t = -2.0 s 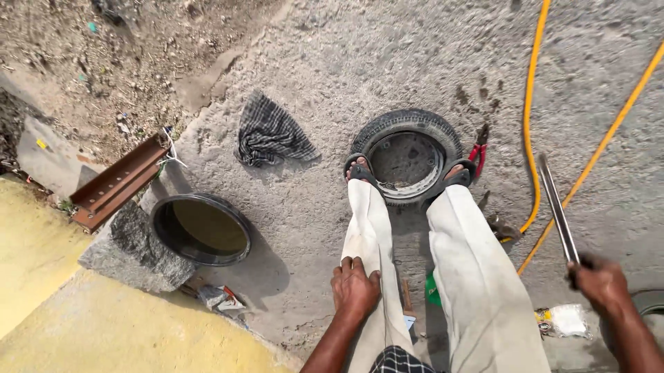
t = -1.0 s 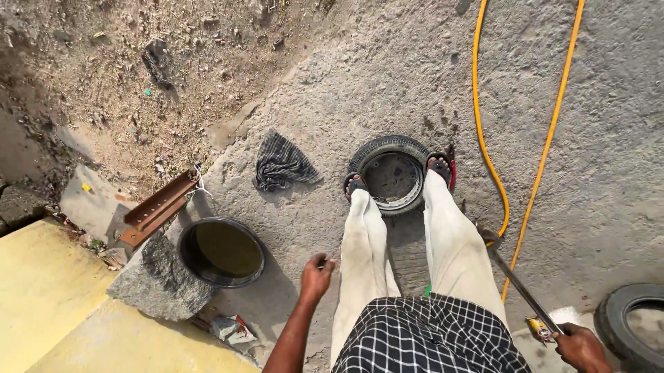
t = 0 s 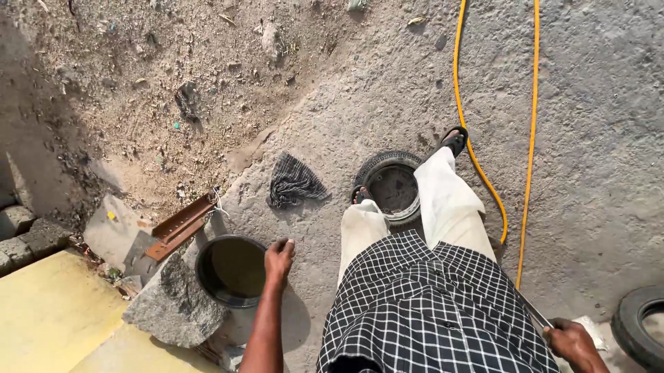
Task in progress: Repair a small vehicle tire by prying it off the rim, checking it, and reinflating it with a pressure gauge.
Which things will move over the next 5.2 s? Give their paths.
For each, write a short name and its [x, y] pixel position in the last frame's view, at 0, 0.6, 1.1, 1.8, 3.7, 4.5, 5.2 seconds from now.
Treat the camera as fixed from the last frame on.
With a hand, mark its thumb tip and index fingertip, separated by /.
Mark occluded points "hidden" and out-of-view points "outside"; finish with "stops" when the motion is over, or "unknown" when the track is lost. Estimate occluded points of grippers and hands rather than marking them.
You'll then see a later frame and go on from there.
small black tire on metal rim: [391, 186] [391, 186] [391, 186] [391, 186] [391, 186] [391, 186] [409, 179]
long steel tire lever: [531, 309] [532, 253] [522, 302] [534, 276] outside [509, 287] [505, 223]
left hand: [292, 241]/[290, 240] [314, 250]/[311, 248] [288, 238]/[287, 237] [327, 225]/[321, 221] [363, 357]/[353, 345] unknown
right hand: [547, 326]/[548, 325] [562, 293]/[564, 290] [535, 316]/[536, 315] [550, 304]/[553, 302] outside unknown

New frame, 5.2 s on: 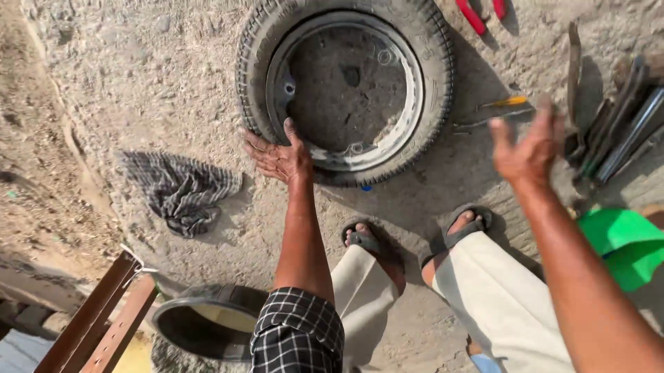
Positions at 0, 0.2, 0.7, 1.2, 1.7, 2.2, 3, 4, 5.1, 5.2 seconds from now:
small black tire on metal rim: [345, 85] [377, 74] [368, 60] [358, 21] outside [353, 53] [251, 79] [278, 76] [273, 77] [272, 74]
small yellow-handled valve tool: [506, 102] [506, 102] [506, 102] [506, 102] [506, 102] [506, 102] [506, 102] [516, 15] [296, 151] [295, 152]
left hand: [292, 124]/[244, 134] [304, 116]/[259, 131] [292, 105]/[249, 122] [279, 120]/[255, 128] [242, 328]/[85, 309] [383, 161]/[335, 124] [203, 170]/[226, 127] [217, 191]/[242, 148] [246, 204]/[246, 154] [245, 204]/[245, 154]
right hand: [501, 124]/[552, 100] [424, 73]/[480, 35] [404, 49]/outside [421, 17]/outside outside [381, 52]/[358, 37] [396, 127]/[386, 85] [493, 26]/outside [301, 137]/[295, 136] [301, 142]/[295, 138]

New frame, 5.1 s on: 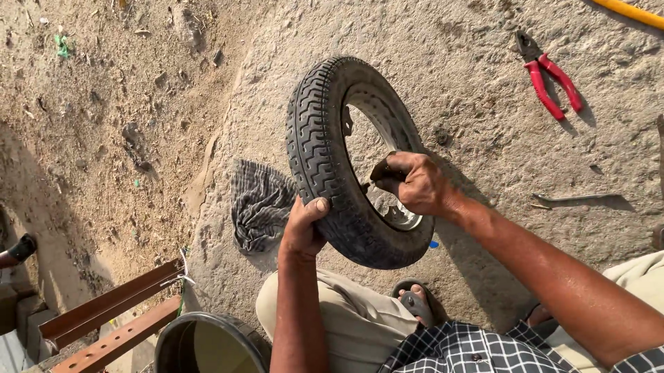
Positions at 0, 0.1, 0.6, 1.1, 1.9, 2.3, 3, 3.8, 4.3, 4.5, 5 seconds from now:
small black tire on metal rim: [360, 163] [359, 161] [357, 161] [346, 165] [348, 163] [350, 163] [353, 160] [357, 165] [353, 173] [351, 177] [342, 184]
left hand: [322, 201]/[334, 176] [321, 201]/[333, 176] [323, 202]/[336, 174] [314, 203]/[331, 176] [317, 206]/[336, 177] [318, 206]/[336, 177] [317, 206]/[335, 179] [311, 209]/[334, 182] [314, 210]/[329, 183] [315, 213]/[331, 184] [309, 217]/[329, 185]
right hand: [380, 182]/[375, 180] [378, 185]/[375, 181] [375, 191]/[371, 184] [400, 188]/[383, 178] [377, 191]/[375, 184] [376, 191]/[373, 184] [390, 179]/[387, 181] [380, 178]/[383, 181] [378, 180]/[379, 184] stops

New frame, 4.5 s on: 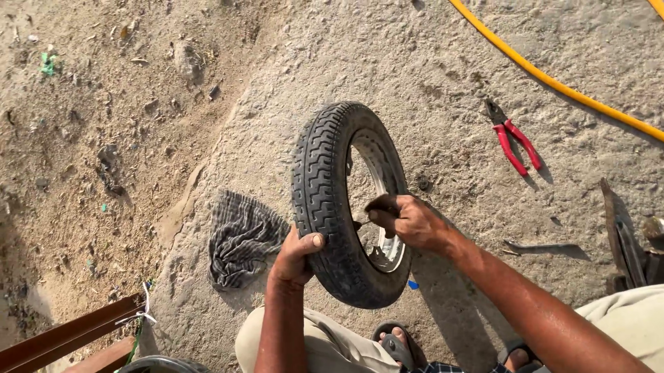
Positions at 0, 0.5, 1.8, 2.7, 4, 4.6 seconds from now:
small black tire on metal rim: [352, 205] [345, 211] [351, 219] [357, 208] [297, 207] [350, 203]
small yellow-handled valve tool: [371, 220] [369, 223] [370, 228] [377, 224] [569, 223] [569, 223]
yellow air hose with metal inflator: [555, 85] [555, 85] [555, 85] [555, 85] outside [663, 175]
left hand: [317, 237]/[331, 210] [313, 240]/[330, 211] [314, 243]/[335, 218] [322, 238]/[338, 212] [251, 216]/[269, 209] [325, 222]/[323, 204]
right hand: [372, 214]/[370, 219] [375, 215]/[374, 222] [369, 227]/[375, 229] [383, 216]/[394, 220] outside outside

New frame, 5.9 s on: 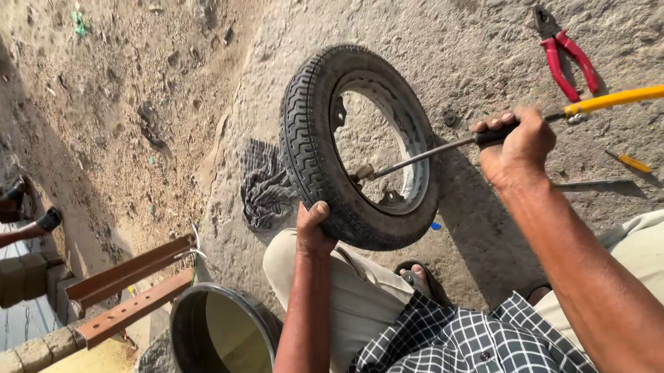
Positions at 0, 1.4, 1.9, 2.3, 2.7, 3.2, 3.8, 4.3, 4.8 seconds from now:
yellow air hose with metal inflator: [555, 115] [578, 105] [577, 106] [579, 109] [574, 107] [571, 109] [572, 110] [570, 109] [578, 103]
right hand: [517, 109]/[518, 113] [525, 102]/[525, 106] [522, 103]/[524, 107] [523, 104]/[525, 110] [522, 104]/[522, 110] [524, 103]/[523, 110] [522, 106]/[523, 111] [524, 104]/[524, 110] [527, 98]/[526, 106]

